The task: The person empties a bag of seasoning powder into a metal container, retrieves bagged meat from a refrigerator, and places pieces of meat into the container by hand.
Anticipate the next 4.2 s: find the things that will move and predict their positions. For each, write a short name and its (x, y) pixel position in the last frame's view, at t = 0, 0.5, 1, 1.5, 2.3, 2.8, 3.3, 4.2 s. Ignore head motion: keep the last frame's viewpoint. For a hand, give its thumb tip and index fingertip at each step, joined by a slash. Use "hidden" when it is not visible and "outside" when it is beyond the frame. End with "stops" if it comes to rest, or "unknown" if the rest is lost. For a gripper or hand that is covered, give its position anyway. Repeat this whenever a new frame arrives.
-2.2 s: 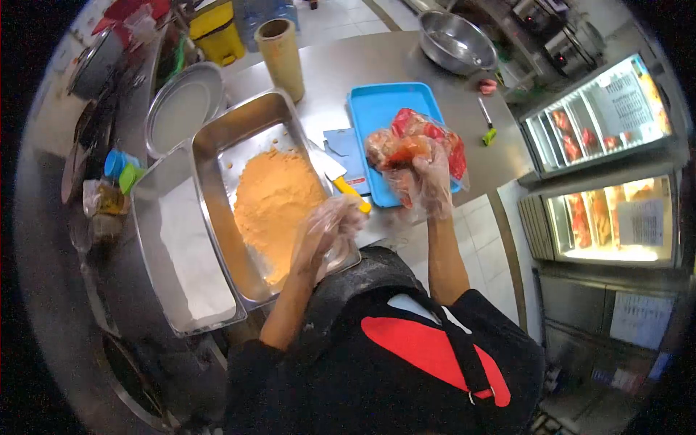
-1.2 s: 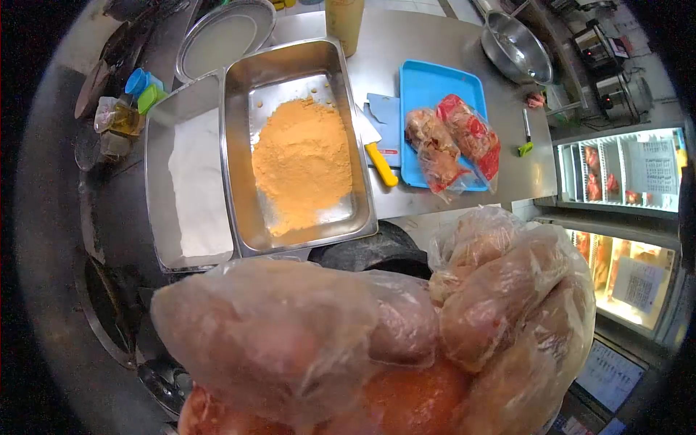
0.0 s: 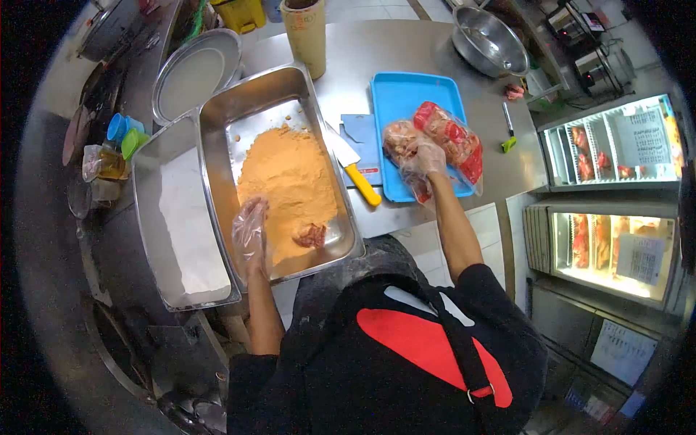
raw meat piece: hidden hidden (363, 179) (285, 209) (327, 203) stops
raw meat piece: hidden hidden hidden hidden hidden (426, 158) (300, 204) (296, 227)
left hand: (260, 205)/(258, 200) (279, 207)/(281, 202) (343, 194)/(347, 183) (272, 207)/(277, 201) (254, 215)/(258, 207) (274, 201)/(278, 196) (288, 203)/(291, 198) (274, 203)/(274, 201)
right hand: (407, 159)/(412, 146) (416, 155)/(420, 151) (387, 179)/(377, 186) (416, 158)/(421, 152) (410, 158)/(411, 150) (422, 156)/(420, 155) (385, 176)/(384, 165) (406, 149)/(412, 150)

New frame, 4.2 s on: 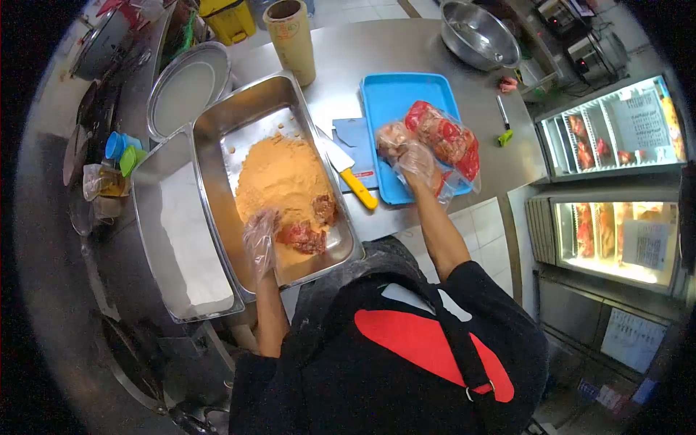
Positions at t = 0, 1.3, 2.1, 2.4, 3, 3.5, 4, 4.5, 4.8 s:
raw meat piece: hidden hidden hidden hidden (434, 152) (433, 158) (358, 166) (265, 235) (282, 237)
left hand: (270, 213)/(270, 211) (243, 221)/(247, 217) (267, 216)/(270, 212) (257, 217)/(261, 213) (262, 212)/(266, 209) (269, 217)/(272, 213) (295, 193)/(321, 185) (251, 229)/(251, 219) (247, 220)/(247, 212)
right hand: (399, 150)/(406, 151) (420, 163)/(421, 158) (404, 165)/(410, 161) (419, 158)/(425, 161) (445, 151)/(447, 145) (444, 156)/(445, 153) (368, 190)/(374, 174) (405, 155)/(410, 152) (426, 164)/(429, 163)

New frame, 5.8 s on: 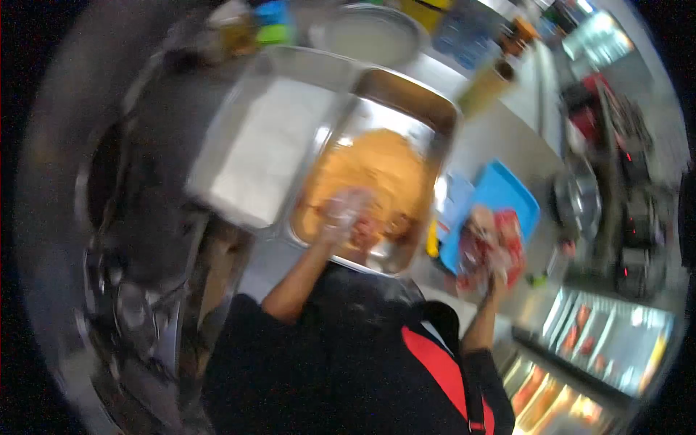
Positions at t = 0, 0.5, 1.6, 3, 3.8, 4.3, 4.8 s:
raw meat piece: hidden (494, 254) hidden (352, 183) stops
left hand: (364, 207)/(369, 192) (385, 195)/(384, 190) (353, 189)/(356, 180) (372, 204)/(376, 203) (386, 204)/(386, 204) stops
right hand: (489, 251)/(490, 253) (502, 260)/(502, 256) (486, 236)/(484, 235) (488, 233)/(491, 228) (488, 242)/(493, 246) (480, 243)/(483, 250) (487, 245)/(490, 251)

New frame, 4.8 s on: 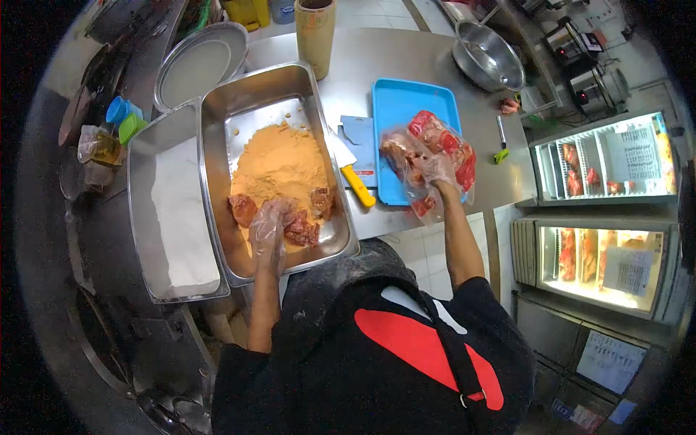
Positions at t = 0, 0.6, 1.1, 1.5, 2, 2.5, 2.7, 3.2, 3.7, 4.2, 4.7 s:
raw meat piece: hidden hidden hidden hidden (411, 178) (419, 178) (385, 177) (256, 202) hidden hidden hidden
left hand: (281, 204)/(286, 201) (282, 205)/(286, 202) (283, 205)/(290, 203) (282, 200)/(288, 196) (287, 205)/(289, 204) (280, 203)/(287, 201) (272, 204)/(276, 199) (253, 206)/(257, 200) (268, 202)/(273, 200) (274, 204)/(276, 199) (282, 201)/(286, 199)
right hand: (417, 160)/(427, 163) (411, 170)/(415, 169) (410, 171)/(417, 175) (407, 168)/(416, 170) (416, 183)/(421, 182) (424, 170)/(426, 174) (398, 167)/(398, 163) (408, 152)/(406, 143) (393, 141)/(396, 139) (396, 135)/(400, 139) (445, 159)/(446, 166)

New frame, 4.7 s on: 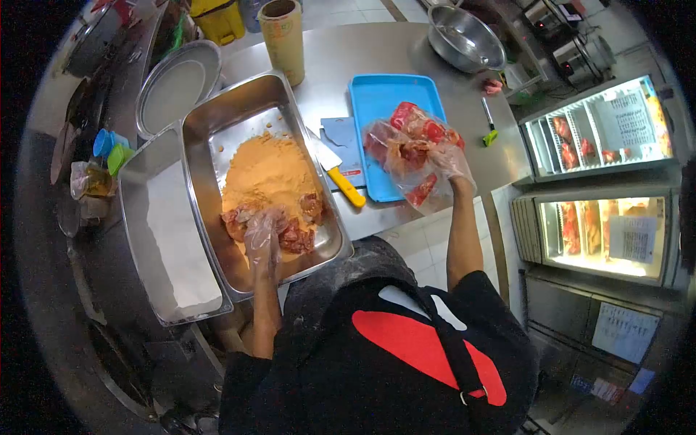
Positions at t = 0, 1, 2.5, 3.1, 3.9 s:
raw meat piece: (412, 154) (250, 218) hidden hidden hidden
left hand: (271, 213)/(275, 210) (251, 220)/(254, 207) (270, 209)/(271, 203) (269, 211)/(270, 206) (285, 203)/(290, 199)
right hand: (430, 150)/(432, 156) (408, 160)/(405, 157) (394, 146)/(398, 145) (430, 153)/(433, 143) (419, 156)/(433, 135)

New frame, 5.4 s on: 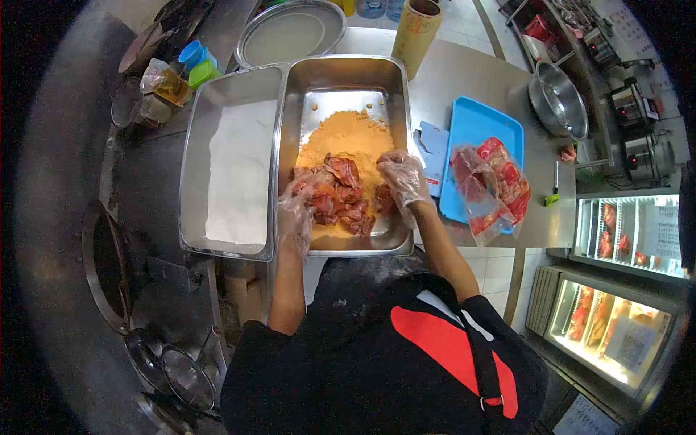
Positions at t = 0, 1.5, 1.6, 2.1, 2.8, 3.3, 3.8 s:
clear plastic meat bag with red print: (476, 190) (488, 189) (481, 192) (479, 202) (481, 221) (493, 249) (498, 305)
left hand: (315, 188)/(310, 178) (446, 182)/(440, 170) (446, 187)/(439, 177) (472, 203)/(463, 194) (483, 232)/(480, 225) (500, 267)/(507, 254) (474, 281)/(463, 275)
right hand: (383, 167)/(385, 165) (500, 190)/(502, 189) (502, 195)/(503, 198) (494, 204)/(492, 205) (493, 228)/(494, 224) (508, 232)/(510, 239) (517, 292)/(515, 297)

